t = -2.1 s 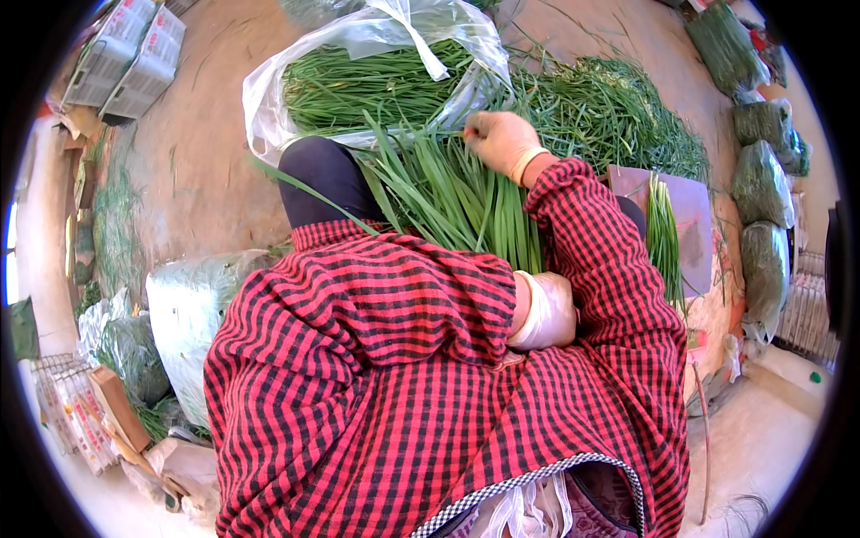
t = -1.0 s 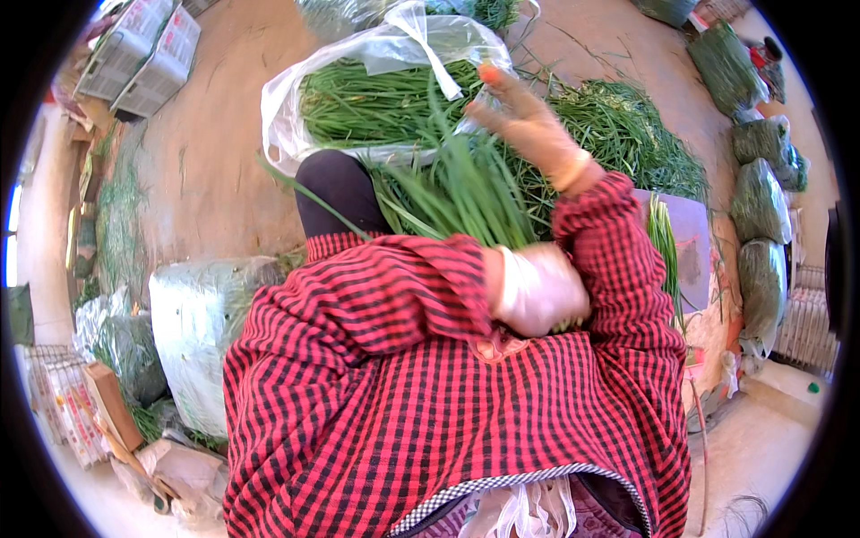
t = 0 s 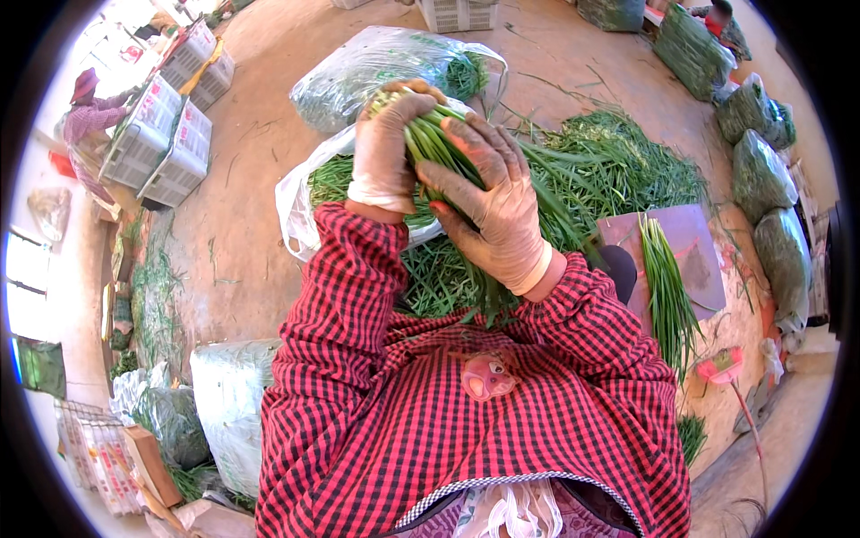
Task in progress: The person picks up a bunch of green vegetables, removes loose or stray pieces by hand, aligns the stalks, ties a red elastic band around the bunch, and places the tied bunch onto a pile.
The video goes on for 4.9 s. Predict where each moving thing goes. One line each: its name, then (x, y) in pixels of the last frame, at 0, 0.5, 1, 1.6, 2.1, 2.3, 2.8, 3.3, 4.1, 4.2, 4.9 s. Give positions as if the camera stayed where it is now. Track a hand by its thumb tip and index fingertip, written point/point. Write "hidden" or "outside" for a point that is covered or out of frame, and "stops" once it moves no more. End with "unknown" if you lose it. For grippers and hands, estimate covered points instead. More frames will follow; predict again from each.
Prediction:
bunch of green garlic chives: (460, 168) (458, 202) (427, 188) (435, 202) (436, 196) (502, 166) (709, 232) (648, 275) (637, 262) (637, 263) (642, 273)
left hand: (426, 103)/(423, 91) (426, 116)/(420, 104) (418, 107)/(418, 87) (365, 97)/(375, 80) (427, 92)/(434, 65) (512, 101)/(505, 51) (703, 173)/(711, 170) (623, 251)/(619, 253) (622, 268)/(628, 251) (614, 274)/(627, 252) (516, 199)/(521, 191)
right hand: (445, 207)/(425, 173) (442, 180)/(447, 155) (516, 101)/(518, 87) (445, 137)/(434, 99) (398, 212)/(479, 76) (441, 207)/(542, 85) (702, 242)/(726, 189) (645, 264)/(670, 234) (632, 250)/(655, 221) (629, 252)/(653, 218) (641, 247)/(663, 229)

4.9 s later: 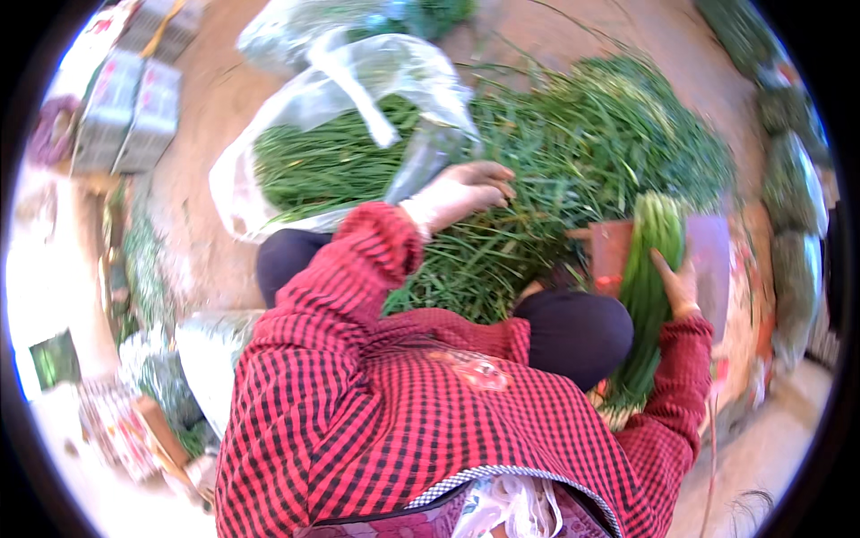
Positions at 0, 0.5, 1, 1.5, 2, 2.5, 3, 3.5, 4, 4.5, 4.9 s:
bunch of green garlic chives: (649, 282) hidden hidden hidden hidden hidden hidden hidden (674, 293) stops
bunch of green garlic chives: hidden hidden (330, 158) (304, 174) (299, 177) (369, 89) (370, 188) (554, 292) (506, 295) (389, 271) (359, 289)
left hand: (499, 195)/(510, 178) (279, 233)/(287, 224) (273, 235)/(275, 227) (265, 206)/(272, 193) (260, 182)/(269, 169) (305, 192)/(307, 185) (370, 156)/(397, 131) (513, 237)/(547, 247) (517, 271)/(527, 286) (364, 340)/(395, 293) (334, 369)/(349, 308)
right hand: (655, 255)/(685, 233) (384, 176)/(370, 153) (301, 202)/(286, 164) (296, 189)/(291, 146) (283, 182)/(289, 150) outside (358, 252)/(383, 101) (511, 287)/(563, 235) (511, 288)/(519, 288) (514, 145)/(485, 135) (543, 148)/(531, 148)

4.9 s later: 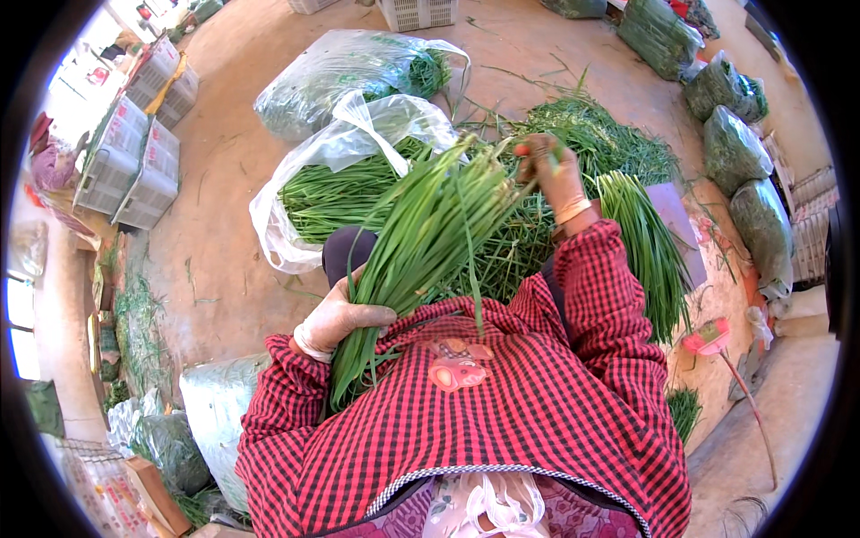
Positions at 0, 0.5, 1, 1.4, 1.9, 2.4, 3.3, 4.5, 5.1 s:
bunch of green garlic chives: (414, 242) (412, 243) (421, 219) (378, 227) (377, 247) (380, 255) (370, 288) (362, 300) (347, 295)
left hand: (392, 318)/(401, 268) (401, 305)/(399, 255) (364, 283)/(373, 219) (338, 278)/(343, 221) (340, 284)/(346, 234) (337, 288)/(353, 239) (330, 295)/(348, 262) (322, 296)/(325, 261) (297, 295)/(285, 268)
right hand: (526, 142)/(518, 147) (462, 209)/(457, 181) (501, 199)/(491, 192) (561, 187)/(571, 155) (447, 255)/(440, 245) (508, 202)/(518, 181) (444, 272)/(448, 261) (419, 277)/(420, 269) (557, 253)/(555, 236)

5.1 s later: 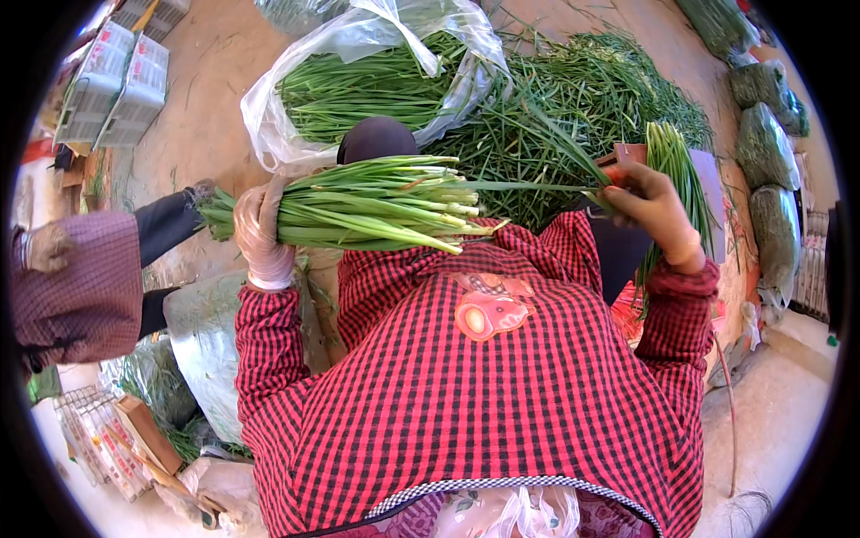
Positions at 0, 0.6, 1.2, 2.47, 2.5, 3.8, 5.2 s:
bunch of green garlic chives: (356, 206) (358, 218) (374, 229) (378, 201) (376, 196) (397, 189) (386, 203)
left hand: (294, 206)/(280, 173) (295, 211)/(281, 176) (319, 211)/(323, 174) (329, 218)/(332, 183) (326, 217)/(330, 182) (348, 232)/(337, 202) (334, 232)/(326, 202)
right hand: (609, 191)/(607, 172) (539, 175)/(541, 169) (480, 241)/(483, 230) (518, 108)/(497, 118) (532, 102)/(510, 109) (557, 124)/(540, 130) (582, 216)/(581, 209)

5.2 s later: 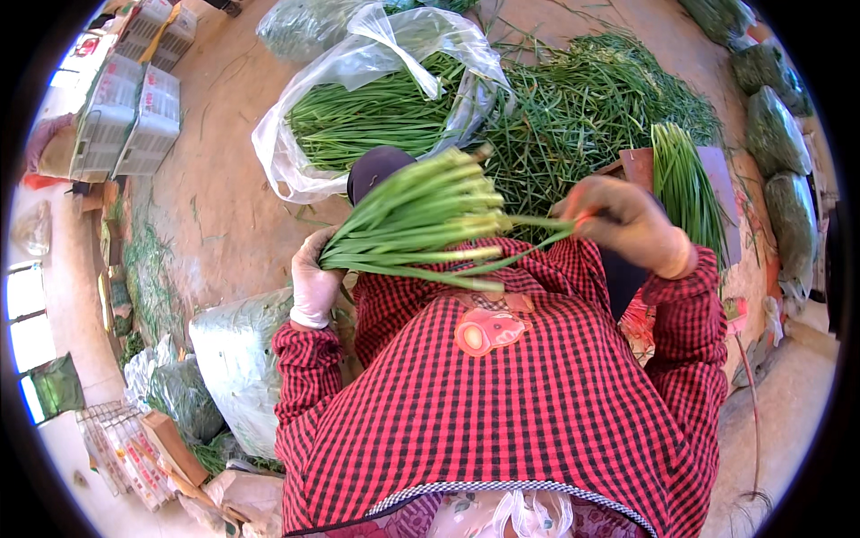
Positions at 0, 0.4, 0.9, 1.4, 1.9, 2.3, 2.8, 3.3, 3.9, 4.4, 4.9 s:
bunch of green garlic chives: (396, 226) (395, 219) (384, 221) (396, 217) (383, 206) (396, 209) (404, 206) (410, 211) (414, 208) (402, 214) (404, 200)
left hand: (348, 257)/(339, 228) (347, 257)/(339, 229) (331, 252)/(326, 226) (364, 264)/(357, 229) (382, 273)/(382, 250) (388, 279)/(385, 263) (391, 279)/(392, 261) (397, 278)/(396, 263) (398, 277)/(398, 258) (393, 279)/(399, 256) (392, 277)/(401, 239)
right hand: (580, 231)/(578, 224) (481, 156)/(467, 119) (560, 99)/(566, 85) (511, 136)/(503, 137) (450, 120)/(449, 88) (514, 78)/(528, 64) (520, 72)/(516, 69) (460, 136)/(466, 130) (461, 98)/(461, 109) (433, 165)/(422, 149) (514, 136)/(514, 109)

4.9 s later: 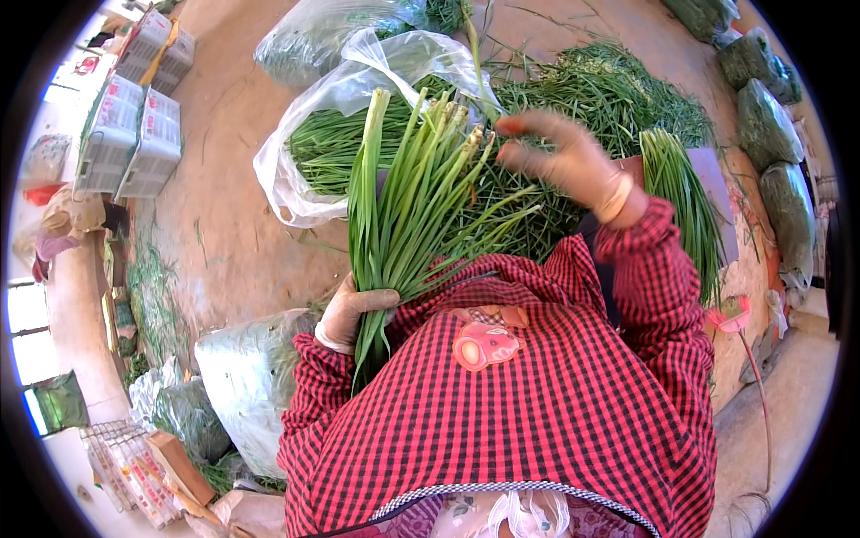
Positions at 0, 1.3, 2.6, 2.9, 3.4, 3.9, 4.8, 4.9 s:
bunch of green garlic chives: (403, 222) (410, 214) (464, 135) (575, 108) (492, 186) (483, 234) (376, 145) (391, 142)
left hand: (394, 296)/(402, 259) (406, 287)/(403, 253) (445, 210)/(404, 144) (523, 208)/(520, 167) (423, 128)/(454, 102) (455, 161)/(477, 117) (304, 106)/(286, 96) (344, 99)/(325, 86)
right hand: (506, 155)/(506, 128) (462, 132)/(470, 120) (456, 170)/(429, 137) (558, 118)/(535, 93) (519, 190)/(493, 185) (442, 196)/(423, 44) (422, 186)/(438, 27) (400, 209)/(413, 45)

